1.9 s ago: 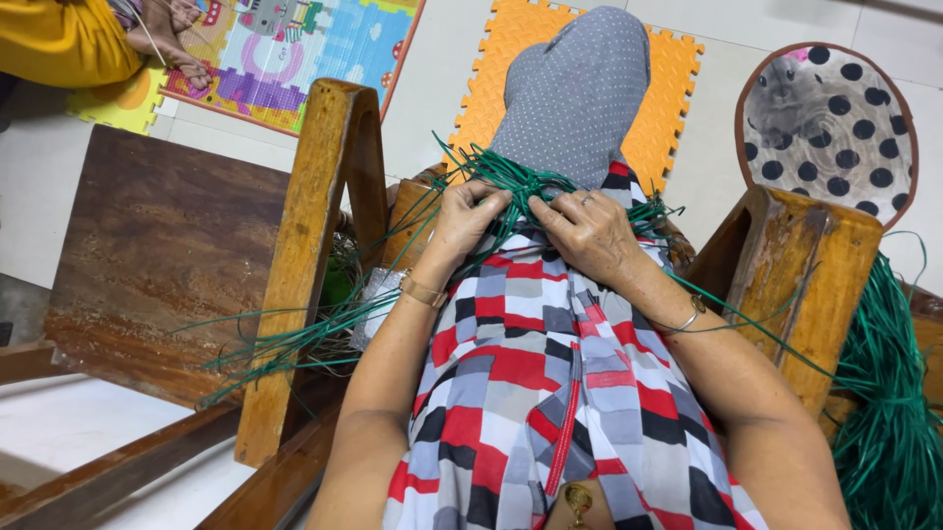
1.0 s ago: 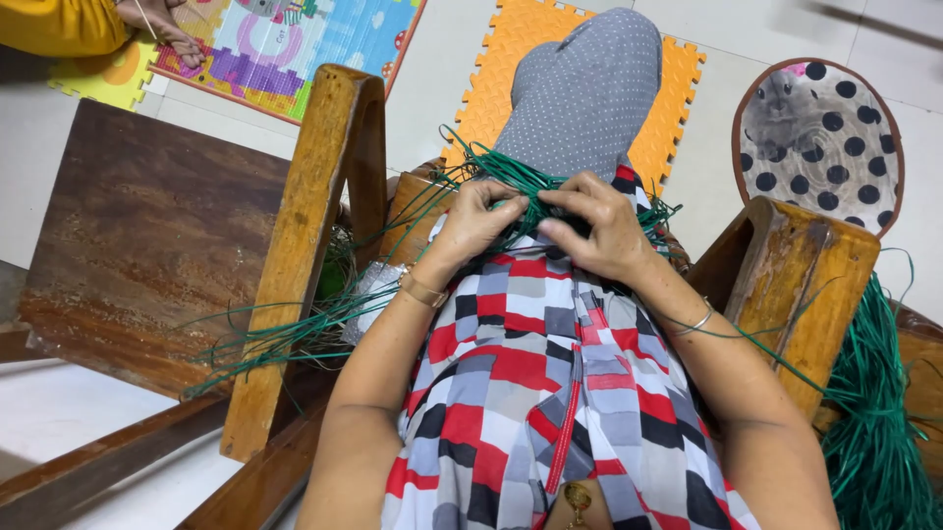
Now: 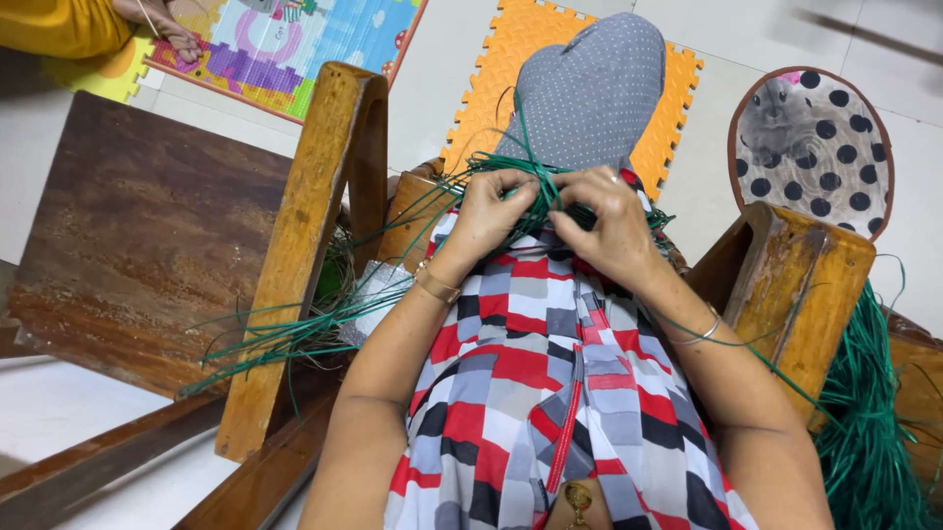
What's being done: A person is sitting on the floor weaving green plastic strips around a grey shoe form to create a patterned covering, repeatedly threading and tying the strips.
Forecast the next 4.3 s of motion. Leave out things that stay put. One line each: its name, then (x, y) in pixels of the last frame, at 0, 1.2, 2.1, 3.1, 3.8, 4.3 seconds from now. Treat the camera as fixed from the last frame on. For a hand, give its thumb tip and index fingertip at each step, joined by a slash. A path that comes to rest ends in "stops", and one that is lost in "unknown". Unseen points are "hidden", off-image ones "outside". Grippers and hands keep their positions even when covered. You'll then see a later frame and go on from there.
right hand: (554, 212)/(560, 209) (557, 208)/(560, 203) (533, 172)/(537, 160) (559, 234)/(564, 226) (577, 207)/(568, 205) (555, 221)/(560, 212)

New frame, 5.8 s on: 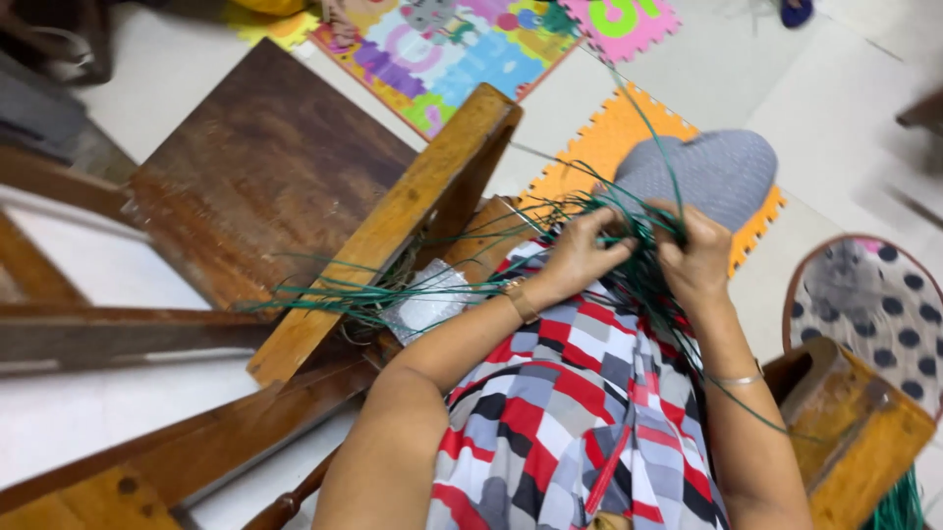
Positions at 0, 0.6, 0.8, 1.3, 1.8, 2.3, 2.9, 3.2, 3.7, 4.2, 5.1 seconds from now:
partly woven bunch of green plastic strips: (639, 243) (633, 246) (641, 254) (646, 256) (644, 255) (646, 257) (648, 252) (649, 250) (652, 260) (647, 258) (643, 254)
left hand: (633, 247)/(625, 234) (631, 250)/(626, 235) (626, 239)/(624, 229) (644, 244)/(638, 246) (636, 243)/(635, 243) (636, 250)/(633, 250) (645, 256)/(635, 253) (648, 260)/(637, 258) (638, 251)/(639, 249) (630, 257)/(628, 255) (638, 252)/(644, 251)
right hand: (658, 223)/(648, 209) (642, 237)/(645, 228) (648, 262)/(657, 261) (646, 271)/(649, 276) (641, 288)/(647, 285) (654, 272)/(662, 275) (656, 247)/(673, 238) (656, 233)/(663, 227) (666, 248)/(680, 242) (634, 283)/(645, 281) (658, 244)/(667, 239)

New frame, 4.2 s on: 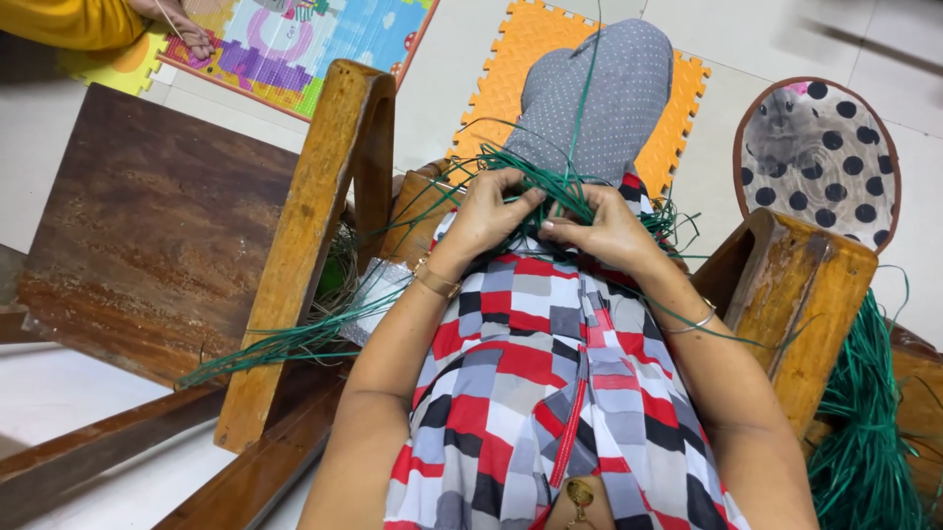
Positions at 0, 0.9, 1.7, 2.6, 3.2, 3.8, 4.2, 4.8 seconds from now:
partly woven bunch of green plastic strips: (551, 194) (544, 193) (561, 206) (550, 204) (564, 210) (575, 204) (578, 198) (557, 200)
left hand: (535, 199)/(535, 197) (540, 192)/(546, 188) (545, 196)/(542, 198) (545, 198)/(546, 193) (552, 200)/(549, 201) (553, 200)/(547, 196) (566, 199)/(556, 195) (543, 193)/(539, 187)
right hand: (545, 225)/(554, 219) (556, 177)/(561, 170) (753, 46)/(778, 27) (558, 194)/(556, 184) (563, 182)/(570, 186) (422, 283)/(431, 274) (407, 339)/(412, 327) (577, 187)/(572, 170)

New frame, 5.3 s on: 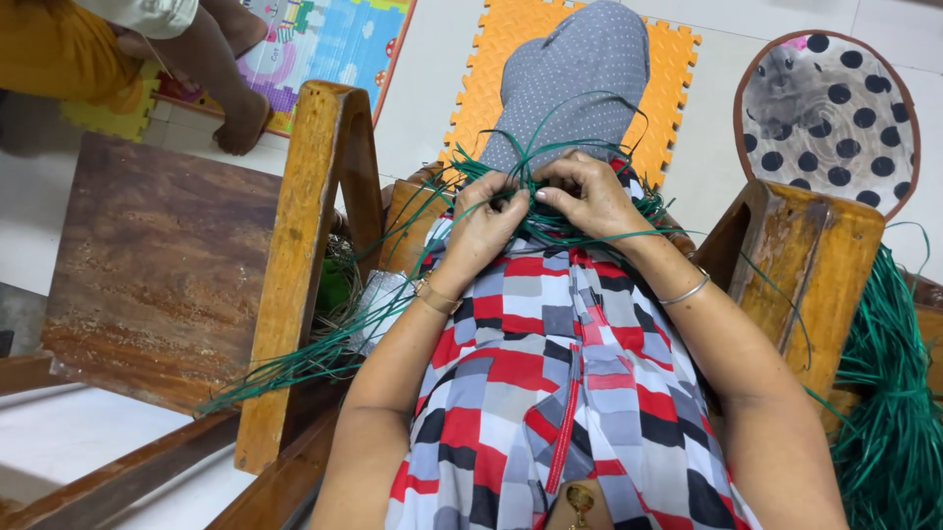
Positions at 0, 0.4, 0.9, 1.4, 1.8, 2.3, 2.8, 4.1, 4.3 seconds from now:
left hand: (525, 196)/(523, 196) (523, 203)/(521, 201) (522, 210)/(520, 207) (530, 181)/(529, 175) (499, 211)/(473, 217) (506, 186)/(502, 180) (499, 201)/(502, 204) (516, 201)/(514, 205) (518, 200)/(516, 204)
right hand: (539, 198)/(533, 180) (537, 201)/(531, 188) (537, 208)/(535, 193) (545, 186)/(538, 165) (539, 187)/(531, 169) (538, 190)/(527, 172) (538, 191)/(522, 176) (545, 217)/(545, 182) (527, 218)/(526, 180)

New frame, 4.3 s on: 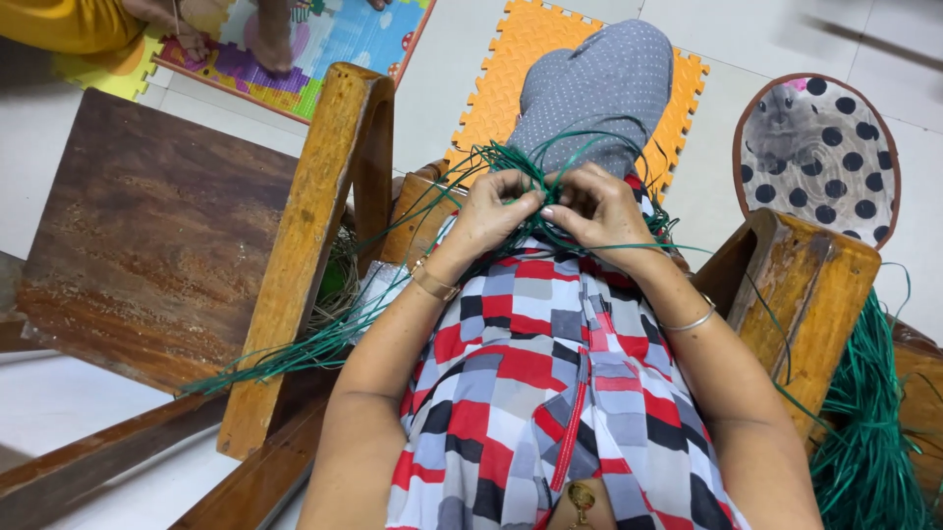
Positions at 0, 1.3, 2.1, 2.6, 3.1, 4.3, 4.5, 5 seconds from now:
right hand: (547, 215)/(551, 177) (551, 178)/(555, 179) (558, 212)/(564, 209) (615, 237)/(612, 219) (915, 161)/(908, 127) (558, 217)/(564, 197) (557, 218)/(564, 196) (580, 213)/(573, 160)

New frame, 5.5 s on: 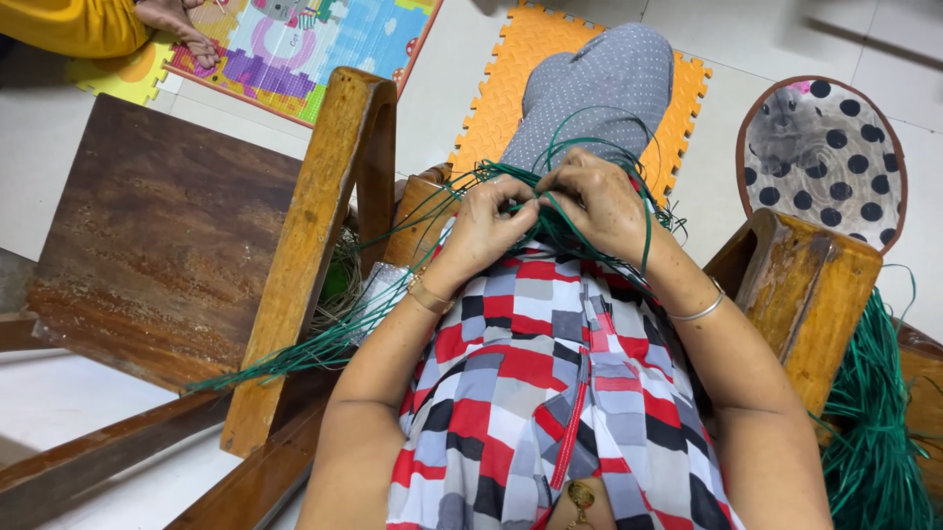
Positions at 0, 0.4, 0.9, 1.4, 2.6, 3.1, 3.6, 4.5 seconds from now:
partly woven bunch of green plastic strips: (545, 215) (541, 213) (539, 215) (544, 214) (547, 215) (548, 212) (545, 213) (557, 196)
left hand: (533, 208)/(536, 209) (529, 203)/(536, 201) (526, 201)/(533, 199) (528, 211)/(531, 210) (530, 208)/(533, 206) (538, 203)/(541, 202) (538, 192)/(533, 205) (528, 172)/(515, 184)
right hand: (544, 201)/(554, 199) (541, 203)/(544, 201) (545, 217)/(550, 221) (531, 181)/(529, 182) (539, 183)/(539, 176) (554, 213)/(556, 185) (518, 240)/(539, 189) (852, 94)/(885, 82)

